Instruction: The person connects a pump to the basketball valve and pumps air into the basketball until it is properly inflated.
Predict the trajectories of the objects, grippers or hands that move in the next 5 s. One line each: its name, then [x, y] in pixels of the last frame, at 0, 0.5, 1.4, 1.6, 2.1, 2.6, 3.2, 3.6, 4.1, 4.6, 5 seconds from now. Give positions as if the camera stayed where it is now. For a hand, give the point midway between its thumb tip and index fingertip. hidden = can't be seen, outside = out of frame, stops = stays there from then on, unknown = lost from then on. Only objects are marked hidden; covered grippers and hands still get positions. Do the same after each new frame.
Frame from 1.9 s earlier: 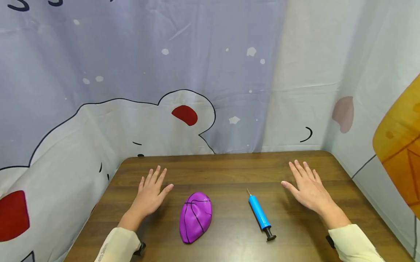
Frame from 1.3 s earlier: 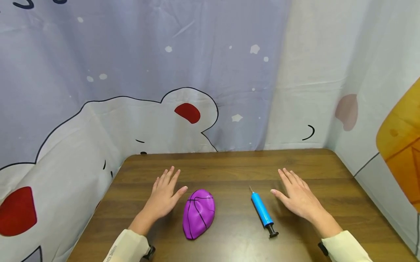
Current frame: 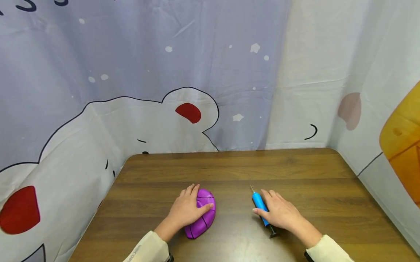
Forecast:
small purple basketball: [199, 214] [199, 213] [207, 206] [208, 204] [206, 203] [210, 204] [207, 207] [211, 205] [201, 195] [196, 192] [194, 191]
blue hand pump with black plunger: [262, 210] [263, 210] [268, 198] [265, 197] [260, 193] [257, 198] [255, 200] [255, 196] [254, 192] [250, 187] [248, 187]
left hand: [204, 192] [204, 198] [207, 201] [209, 199] [205, 193] [212, 200] [209, 198] [214, 202] [214, 199] [214, 195] [213, 195]
right hand: [254, 198] [255, 202] [258, 192] [254, 192] [245, 188] [243, 195] [241, 199] [241, 196] [242, 191] [243, 182] [240, 183]

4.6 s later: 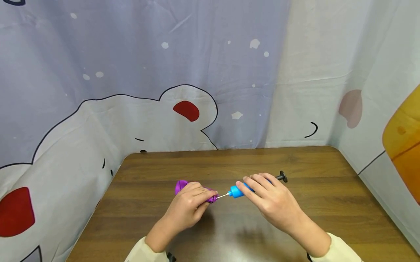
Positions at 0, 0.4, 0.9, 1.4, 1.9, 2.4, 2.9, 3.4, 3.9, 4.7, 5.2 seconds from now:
small purple basketball: [194, 193] [191, 191] [190, 193] [188, 193] [188, 193] [185, 194] [186, 195] [187, 196] [186, 195] [181, 196] [180, 204]
blue hand pump with black plunger: [249, 188] [247, 188] [245, 189] [245, 192] [245, 199] [240, 198] [238, 199] [238, 199] [237, 200] [227, 195] [228, 201]
left hand: [212, 195] [211, 195] [210, 194] [209, 196] [211, 197] [208, 198] [211, 197] [210, 200] [208, 199] [201, 198] [216, 199]
right hand: [242, 183] [239, 183] [236, 186] [235, 189] [233, 195] [228, 195] [227, 195] [227, 196] [225, 198] [245, 191] [244, 192]

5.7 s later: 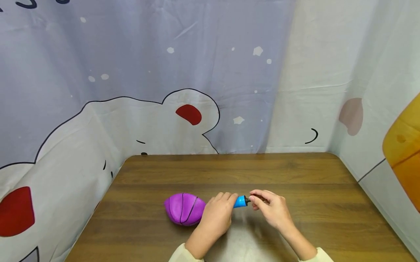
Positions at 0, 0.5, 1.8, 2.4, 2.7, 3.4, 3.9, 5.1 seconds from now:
small purple basketball: [185, 209] [189, 201] [185, 203] stops
blue hand pump with black plunger: [229, 203] [230, 197] [226, 194] [225, 192] stops
left hand: [230, 201] [232, 199] [228, 194] [226, 192] stops
right hand: [246, 194] [249, 195] [261, 186] [251, 186] [267, 180] [252, 182] [254, 182] [243, 186]

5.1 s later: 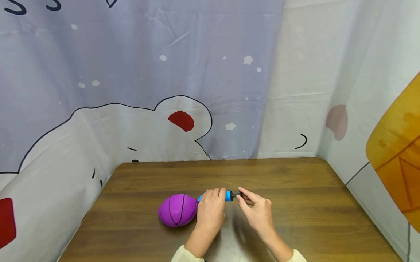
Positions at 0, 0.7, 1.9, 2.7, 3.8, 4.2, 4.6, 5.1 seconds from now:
right hand: [236, 191] [261, 182] [257, 183] [236, 189] [251, 182] [233, 189] [245, 185] [256, 180]

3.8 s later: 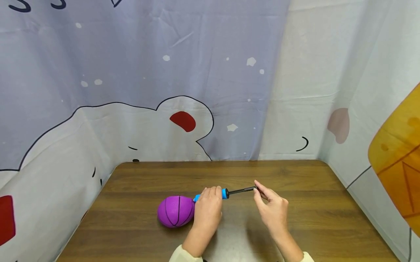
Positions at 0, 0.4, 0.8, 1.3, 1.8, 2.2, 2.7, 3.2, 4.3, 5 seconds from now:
right hand: [253, 184] [235, 190] [247, 186] [258, 182] [236, 189] [242, 189] [257, 182] [238, 188] [257, 184] [237, 191]

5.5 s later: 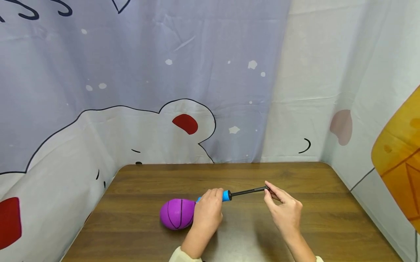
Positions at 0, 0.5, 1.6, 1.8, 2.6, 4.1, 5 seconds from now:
right hand: [263, 186] [238, 193] [245, 192] [236, 194] [255, 187] [239, 193] [260, 187]

